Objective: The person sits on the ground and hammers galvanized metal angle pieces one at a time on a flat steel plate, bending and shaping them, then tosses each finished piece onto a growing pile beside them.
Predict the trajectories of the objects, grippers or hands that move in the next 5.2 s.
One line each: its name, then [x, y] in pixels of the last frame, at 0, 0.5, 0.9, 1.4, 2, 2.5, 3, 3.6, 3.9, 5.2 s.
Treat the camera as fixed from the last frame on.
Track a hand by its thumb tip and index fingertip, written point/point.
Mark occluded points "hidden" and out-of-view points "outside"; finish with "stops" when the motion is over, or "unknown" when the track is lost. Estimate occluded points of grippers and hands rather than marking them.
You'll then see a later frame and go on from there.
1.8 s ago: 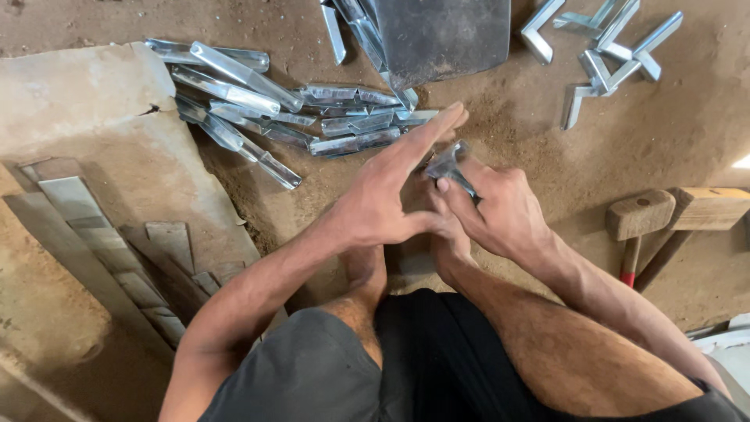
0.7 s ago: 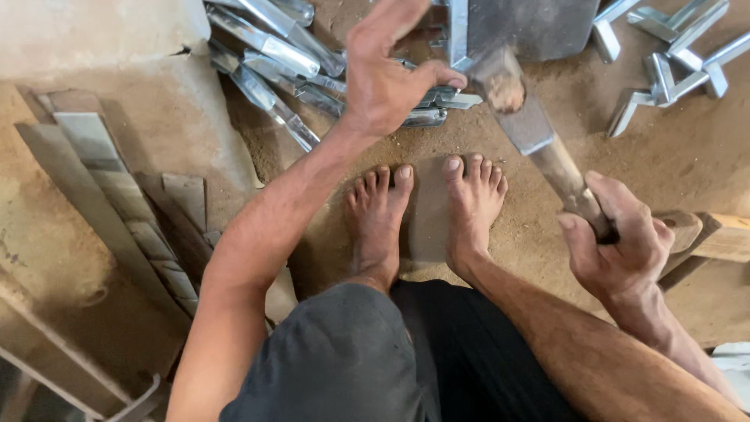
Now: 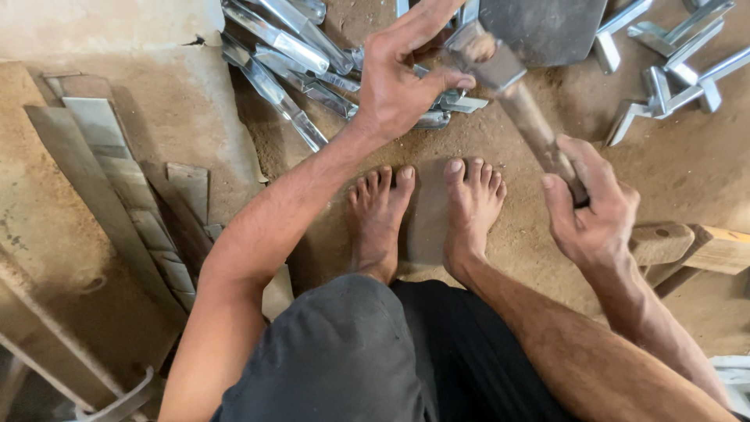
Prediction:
steel-headed hammer with wooden handle: [530, 120] [522, 133] [560, 98] [560, 86] [541, 100] [668, 99] [689, 123] [692, 107] [669, 67] [620, 100]
galvanized metal angle piece: [468, 21] [471, 22] [474, 56] [474, 53] [469, 47] [490, 60] [514, 75] [503, 1] outside outside
right hand: [556, 181]/[573, 153] [561, 185]/[577, 159] [580, 171]/[592, 146] [582, 168]/[598, 141] [578, 165]/[594, 138] [619, 181]/[664, 156] [700, 230]/outside [686, 199]/[739, 146] [662, 169]/[718, 122] [639, 159]/[663, 147]

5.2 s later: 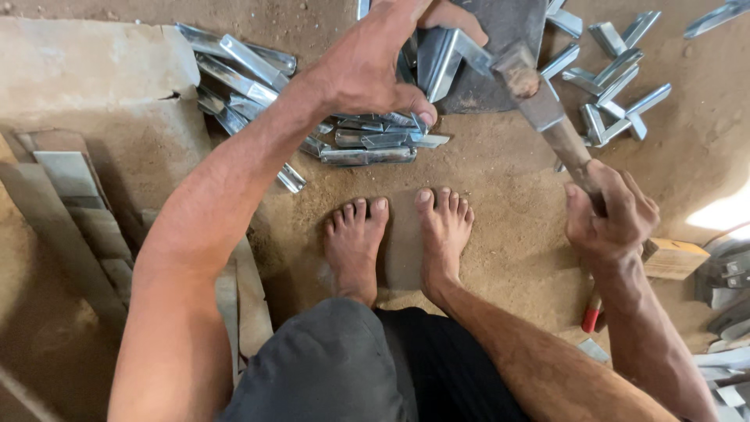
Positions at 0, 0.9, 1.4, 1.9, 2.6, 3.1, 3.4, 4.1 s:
steel-headed hammer with wooden handle: [560, 135] [536, 139] [570, 93] [562, 83] [506, 186] [494, 147] [510, 145] [515, 179]
galvanized metal angle piece: [451, 56] [454, 38] [459, 36] [450, 35] [415, 123] [418, 93] [420, 91] [416, 113]
left hand: [430, 133]/[461, 24] [443, 106]/[429, 9] [431, 105]/[416, 27] [444, 109]/outside [426, 136]/[417, 81] [440, 125]/[424, 47] [429, 125]/[405, 59] [432, 136]/[420, 77]
right hand: [582, 185]/[599, 176] [541, 167]/[553, 152] [577, 167]/[603, 125] [571, 166]/[590, 126] [540, 236]/[555, 216] [531, 208]/[536, 181] [541, 209]/[550, 186] [545, 240]/[561, 217]

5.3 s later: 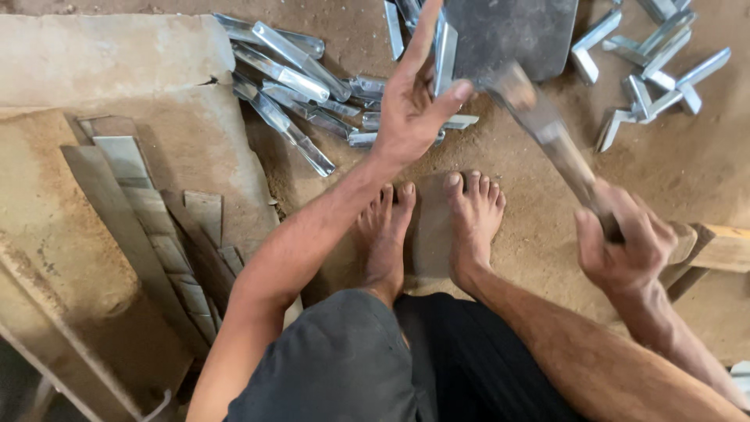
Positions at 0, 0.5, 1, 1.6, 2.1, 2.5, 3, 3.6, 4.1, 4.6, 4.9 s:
steel-headed hammer with wooden handle: [558, 150] [482, 201] [478, 193] [502, 190] [490, 172] [482, 158] [471, 142] [545, 196] [505, 129] [507, 133] [597, 142]
galvanized metal angle piece: [445, 59] [394, 101] [629, 26] [583, 55] stops
galvanized metal angle piece: [394, 26] [394, 26] outside [334, 21] [477, 163] [494, 169] [487, 186] [457, 79] [450, 46] [452, 48] [451, 38]
left hand: [470, 88]/[437, 5] [369, 77]/[408, 68] outside [297, 48]/[305, 40] [472, 127]/[489, 112] [508, 168]/[513, 144] [469, 218]/[499, 153] [452, 102]/[438, 13] [457, 99]/[441, 13] [456, 101]/[444, 15] [473, 89]/outside
right hand: [589, 206]/[606, 190] [512, 239]/[516, 224] [512, 222]/[514, 208] [509, 201]/[523, 173] [472, 196]/[491, 163] [474, 192]/[487, 180] [491, 208]/[477, 208] [559, 232]/[587, 217] [543, 191]/[562, 170] [551, 184]/[563, 160] [585, 190]/[623, 162]

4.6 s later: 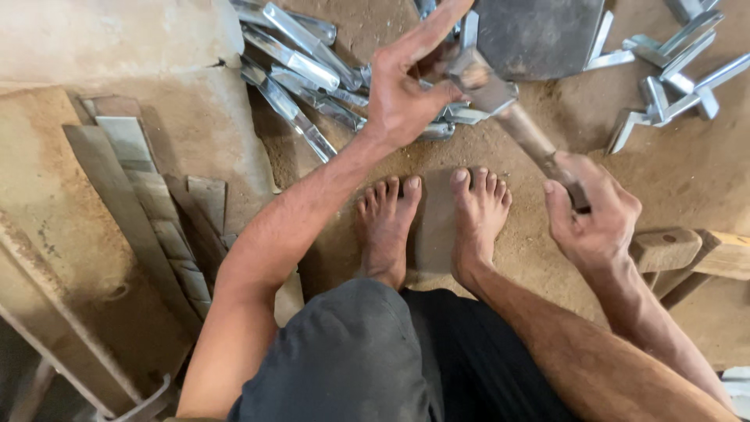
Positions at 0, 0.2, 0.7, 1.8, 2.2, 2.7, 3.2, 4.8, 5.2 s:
steel-headed hammer with wooden handle: [520, 129] [612, 142] [671, 114] [663, 91] [610, 56] [574, 120] [640, 131] [594, 76] [619, 103]
galvanized metal angle piece: [470, 38] [471, 29] outside [501, 22] [502, 22] [499, 23] [490, 51] [500, 33] [455, 66]
left hand: [469, 93]/[462, 3] [489, 82]/outside [566, 67]/outside [493, 100]/outside [482, 107]/outside [483, 106]/outside outside [491, 99]/outside [486, 128]/[477, 75]
right hand: [561, 183]/[575, 159] [595, 190]/[636, 163] [646, 209]/[700, 161] [644, 173]/[688, 137] [618, 147]/[649, 115] [590, 172]/[609, 149] [629, 175]/[663, 166] [620, 156]/[638, 121] [624, 186]/[657, 151]

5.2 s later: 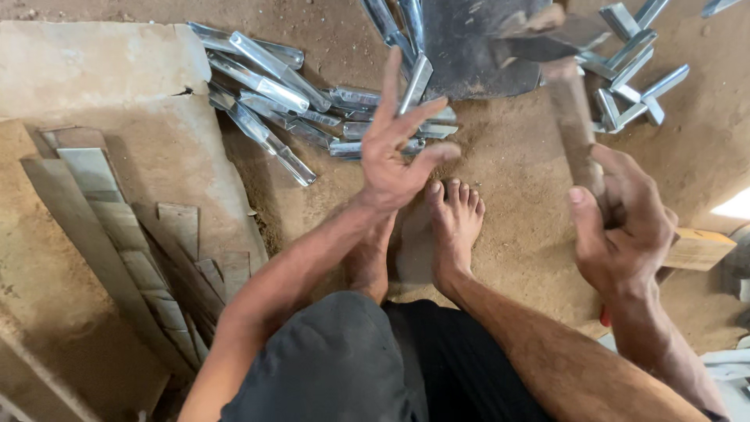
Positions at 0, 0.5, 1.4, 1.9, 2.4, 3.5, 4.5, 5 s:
steel-headed hammer with wooden handle: [571, 117] [526, 154] [562, 144] [514, 168] [502, 158] [465, 206] hidden hidden
galvanized metal angle piece: [417, 88] [424, 100] [409, 114] [421, 92] [422, 86] [596, 62] hidden hidden
left hand: [452, 144]/[438, 95] [440, 110]/[421, 56] [430, 138]/[425, 95] [443, 105]/[432, 40] [476, 103]/[455, 5] [372, 28]/outside unknown
right hand: [583, 193]/[609, 159] [558, 216]/[576, 193] [575, 201]/[597, 173] [546, 217]/[559, 190] [535, 199]/[538, 174] [502, 220]/[505, 205] unknown

